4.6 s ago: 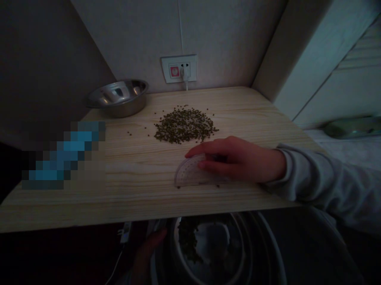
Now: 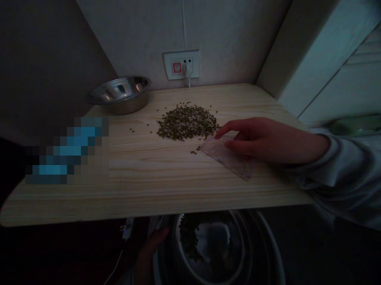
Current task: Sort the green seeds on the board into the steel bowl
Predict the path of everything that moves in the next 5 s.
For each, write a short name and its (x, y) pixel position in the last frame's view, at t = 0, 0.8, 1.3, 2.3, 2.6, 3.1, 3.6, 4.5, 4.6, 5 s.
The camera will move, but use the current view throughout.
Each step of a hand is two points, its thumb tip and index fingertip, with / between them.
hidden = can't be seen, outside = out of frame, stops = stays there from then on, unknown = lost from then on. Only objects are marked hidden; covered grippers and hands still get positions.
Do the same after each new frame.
clear plastic protractor: (229, 156) (227, 149) (226, 150) (218, 148) (217, 150) (212, 156) (207, 166) (198, 185) (198, 186) (199, 197)
large steel bowl: (217, 247) (218, 247) (218, 247) (219, 246) (218, 247) (213, 244) (207, 243) (202, 242) stops
small bunch of green seeds: (196, 150) (196, 150) (197, 150) (196, 154) (196, 159) (193, 164) (187, 179) (187, 201) (187, 202) (185, 216)
left hand: (170, 223)/(170, 230) (175, 223)/(172, 230) (173, 222)/(173, 231) (176, 222)/(172, 227) (175, 220)/(172, 229) (171, 221)/(171, 225) (162, 223)/(160, 225) (158, 218)/(158, 224) (159, 217)/(157, 226) (163, 218)/(161, 224)
right hand: (226, 146)/(215, 142) (226, 142)/(214, 138) (224, 143)/(212, 138) (217, 141)/(207, 136) (216, 144)/(205, 139) (212, 150)/(201, 143) (206, 161)/(193, 152) (198, 182)/(181, 170) (198, 183)/(181, 171) (200, 190)/(182, 178)

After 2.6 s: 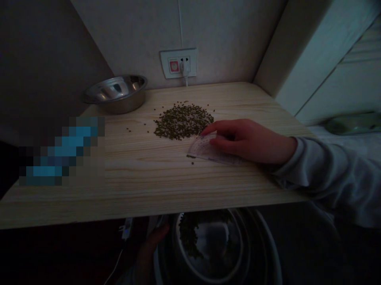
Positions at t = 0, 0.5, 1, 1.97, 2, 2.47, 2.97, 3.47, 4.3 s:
clear plastic protractor: (214, 149) (208, 155) (203, 165) (193, 185) (193, 185) (195, 196) (201, 187) (206, 132) (189, 164)
large steel bowl: (215, 245) (210, 243) (204, 242) (199, 240) (199, 240) (201, 240) (200, 238) (196, 237) (201, 239)
small bunch of green seeds: (192, 158) (189, 163) (183, 179) (182, 201) (182, 202) (181, 216) hidden hidden hidden
left hand: (172, 220)/(169, 229) (168, 221)/(167, 224) (159, 222)/(157, 224) (155, 218)/(155, 224) (156, 217)/(153, 225) (160, 218)/(158, 223) (161, 217)/(161, 220) (159, 219)/(157, 223) (164, 219)/(162, 220)
right hand: (213, 143)/(202, 138) (208, 150)/(197, 142) (202, 161)/(189, 151) (193, 181)/(177, 170) (193, 182)/(177, 171) (195, 190)/(177, 178) (203, 178)/(185, 171) (216, 126)/(202, 113) (206, 164)/(196, 165)

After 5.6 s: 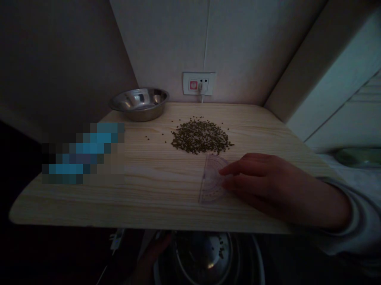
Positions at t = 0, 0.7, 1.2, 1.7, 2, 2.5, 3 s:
clear plastic protractor: (213, 178) (212, 175) (208, 175) (215, 177) (236, 145) (221, 154) (220, 153)
left hand: (165, 233)/(165, 219) (168, 234)/(172, 224) (171, 231)/(176, 216) (171, 231)/(177, 220) (171, 232)/(177, 223) (173, 231)/(179, 215) (171, 231)/(176, 226)
right hand: (235, 188)/(227, 190) (231, 186)/(225, 186) (226, 184)/(219, 183) (238, 188)/(228, 188) (254, 152)/(250, 141) (230, 161)/(219, 152) (230, 157)/(218, 150)

